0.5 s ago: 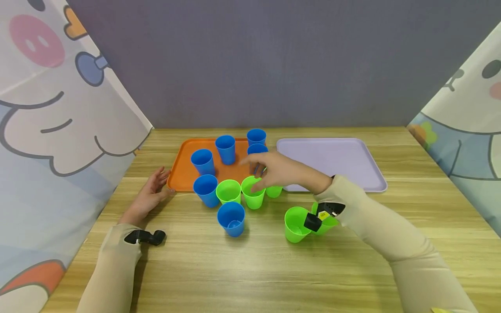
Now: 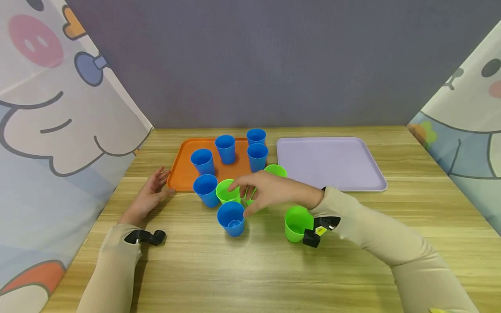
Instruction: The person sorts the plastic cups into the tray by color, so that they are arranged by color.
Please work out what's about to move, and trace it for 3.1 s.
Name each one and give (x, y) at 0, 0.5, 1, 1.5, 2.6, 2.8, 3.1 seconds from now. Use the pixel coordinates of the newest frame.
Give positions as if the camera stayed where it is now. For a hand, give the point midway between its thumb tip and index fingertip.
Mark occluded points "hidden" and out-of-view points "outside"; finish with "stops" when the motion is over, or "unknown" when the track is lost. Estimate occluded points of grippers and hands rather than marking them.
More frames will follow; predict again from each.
blue plastic cup: (231, 218) (231, 219) (228, 224) (229, 226) (229, 189) (229, 181) (230, 169)
right hand: (234, 206) (229, 216) (226, 228) (226, 230) (227, 192) (229, 183) (230, 168)

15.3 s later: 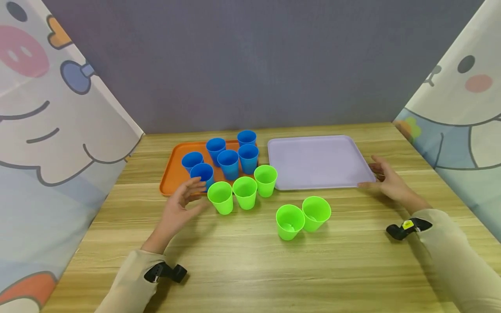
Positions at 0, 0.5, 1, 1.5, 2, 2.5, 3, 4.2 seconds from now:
green plastic cup: (222, 197) (222, 197) (223, 198) (220, 199) (217, 193) (229, 177) (242, 158) (278, 136)
left hand: (199, 193) (214, 195) (217, 196) (214, 197) (211, 191) (221, 174) (237, 152) (277, 126)

